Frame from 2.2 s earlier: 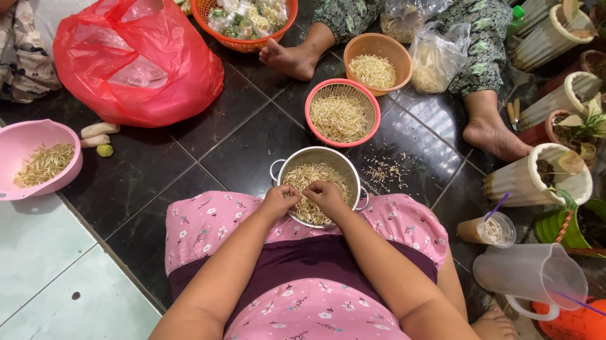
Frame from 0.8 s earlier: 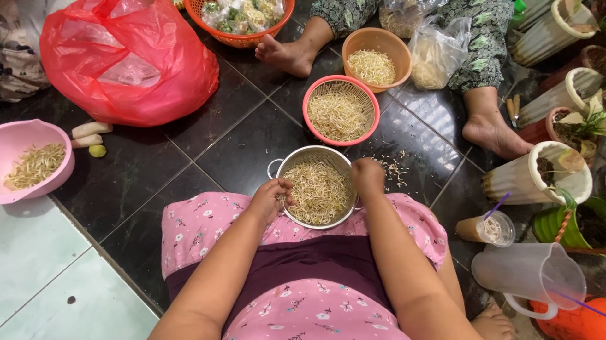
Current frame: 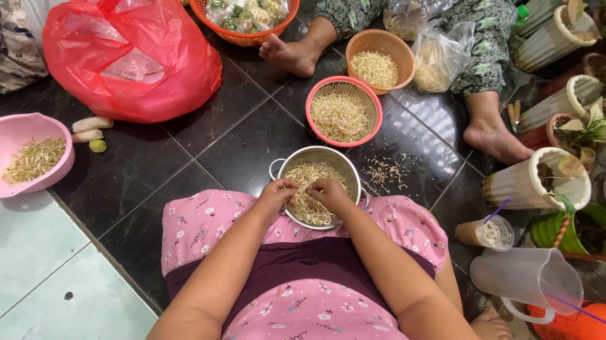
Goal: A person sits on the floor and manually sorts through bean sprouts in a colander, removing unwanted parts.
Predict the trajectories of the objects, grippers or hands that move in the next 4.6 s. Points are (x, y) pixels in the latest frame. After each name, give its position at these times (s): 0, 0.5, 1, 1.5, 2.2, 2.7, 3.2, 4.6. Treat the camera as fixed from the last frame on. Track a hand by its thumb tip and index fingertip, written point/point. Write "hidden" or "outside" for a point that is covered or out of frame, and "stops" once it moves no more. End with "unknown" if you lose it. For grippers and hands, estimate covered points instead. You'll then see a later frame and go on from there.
right hand: (310, 195)/(310, 193) (303, 198)/(304, 201) (303, 193)/(304, 198) (305, 197)/(304, 194) (305, 190)/(307, 190) (306, 186)/(307, 187) (384, 159)/(384, 155) (319, 188)/(319, 187)

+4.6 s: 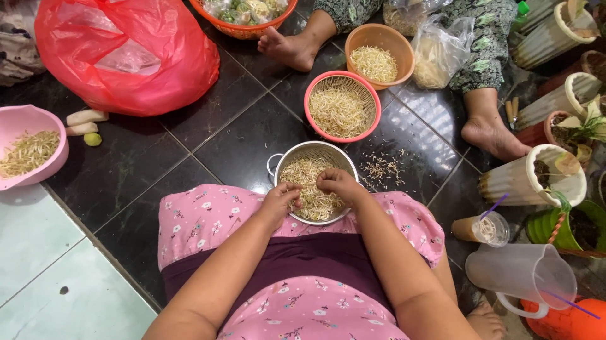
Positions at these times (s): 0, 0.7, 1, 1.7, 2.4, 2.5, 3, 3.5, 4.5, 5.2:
metal colander of bean sprouts: (316, 182) (316, 182) (316, 182) (316, 182) (316, 182) (316, 182) (316, 182) (316, 182) (314, 179) (307, 164)
left hand: (298, 191)/(299, 186) (305, 196)/(302, 191) (305, 200)/(303, 195) (305, 205)/(304, 202) (294, 197)/(295, 193) (294, 198)/(297, 192) (297, 182)/(303, 187) (316, 119)/(319, 123) (282, 180)/(266, 162) (281, 185)/(271, 157)
right hand: (317, 185)/(317, 184) (305, 194)/(306, 189) (304, 195)/(305, 192) (306, 196)/(308, 194) (388, 164)/(385, 163) (386, 166)/(384, 165) (380, 162)/(382, 163) (380, 159)/(379, 161) (343, 172)/(350, 156) (336, 166)/(338, 160)

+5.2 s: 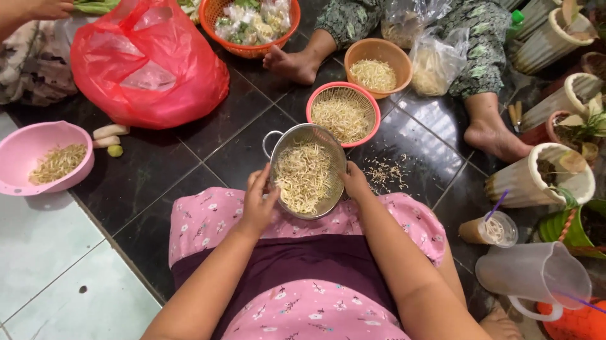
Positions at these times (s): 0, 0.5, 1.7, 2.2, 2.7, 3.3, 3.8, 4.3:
metal colander of bean sprouts: (308, 171) (314, 182) (315, 188) stops
left hand: (283, 191)/(273, 164) (279, 187)/(274, 181) (292, 203)/(291, 192) (313, 205)/(309, 194) (300, 207)/(300, 203) (300, 199)/(300, 197) (290, 190)/(291, 191) (295, 196)/(299, 194)
right hand: (338, 174)/(340, 168) (347, 177)/(350, 171) (323, 192)/(324, 186) (312, 194)/(313, 190) (303, 200)/(305, 197) (310, 186)/(311, 185) (322, 200)/(325, 198) (319, 197)/(319, 196)

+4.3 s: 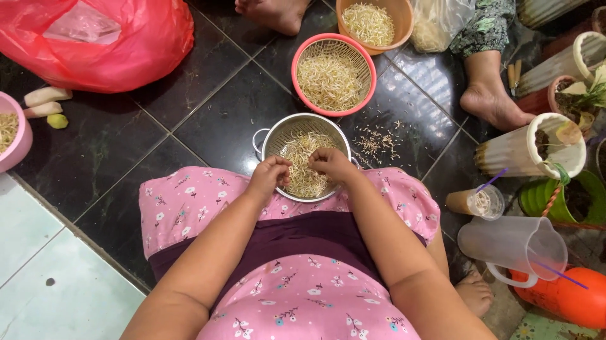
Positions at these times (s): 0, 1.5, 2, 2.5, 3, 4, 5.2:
right hand: (310, 166)/(310, 164) (300, 176)/(298, 171) (300, 173)/(300, 170) (299, 168)/(297, 163) (290, 177)/(290, 169) (314, 150)/(316, 150) (479, 212)/(486, 209)

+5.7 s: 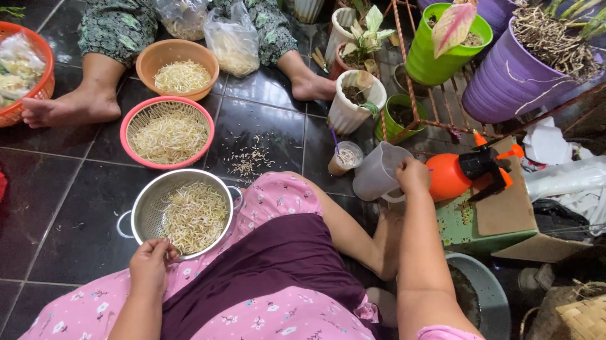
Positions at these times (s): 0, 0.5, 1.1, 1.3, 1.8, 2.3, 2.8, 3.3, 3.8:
clear plastic drink bag with purple straw: (386, 174) (393, 170) (393, 170) (386, 169) (423, 135) (431, 131) (393, 166) stops
right hand: (400, 171)/(401, 169) (358, 185)/(359, 182) (351, 183)/(345, 166) (398, 170)/(398, 153) (457, 114)/(455, 107) (478, 101)/(476, 96) (416, 146)/(415, 145) (370, 170)/(375, 160) (333, 147)/(334, 138)

